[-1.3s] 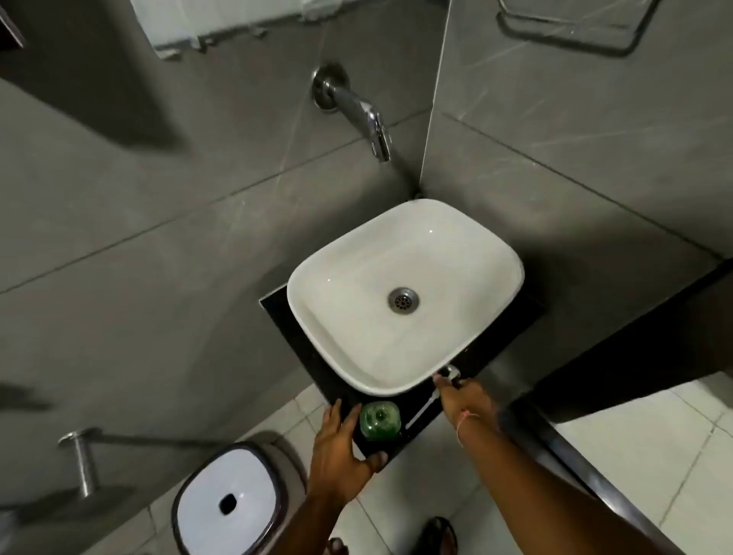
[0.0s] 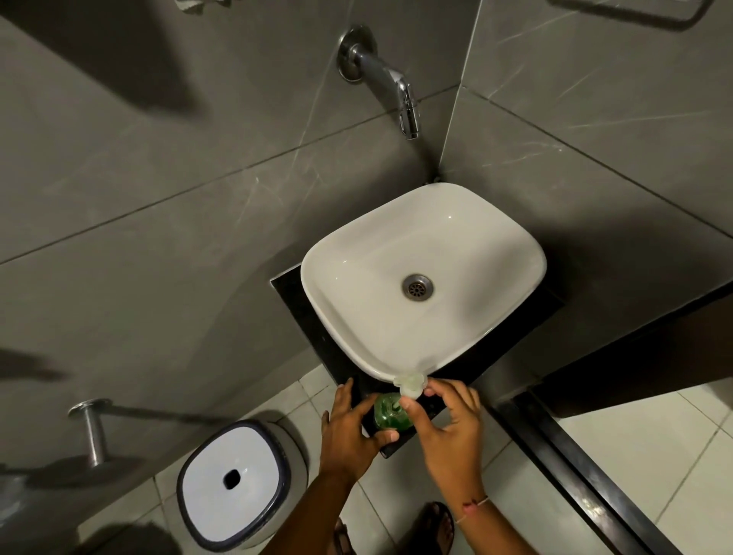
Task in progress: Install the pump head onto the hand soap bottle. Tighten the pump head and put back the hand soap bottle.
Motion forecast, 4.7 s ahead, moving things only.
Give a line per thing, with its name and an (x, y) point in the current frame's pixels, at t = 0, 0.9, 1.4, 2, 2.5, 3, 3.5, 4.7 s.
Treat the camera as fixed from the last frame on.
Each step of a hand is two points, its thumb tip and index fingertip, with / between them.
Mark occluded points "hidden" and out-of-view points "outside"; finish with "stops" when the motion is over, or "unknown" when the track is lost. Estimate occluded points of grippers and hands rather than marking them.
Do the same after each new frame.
white soap pump head with tube: (410, 385) (398, 403) stops
right hand: (402, 402)/(415, 385) (377, 416)/(404, 412) (373, 417)/(403, 403) (390, 422)/(396, 400) (376, 413)/(402, 410) (380, 417)/(400, 408) (381, 417)/(396, 399) (398, 420)/(409, 415)

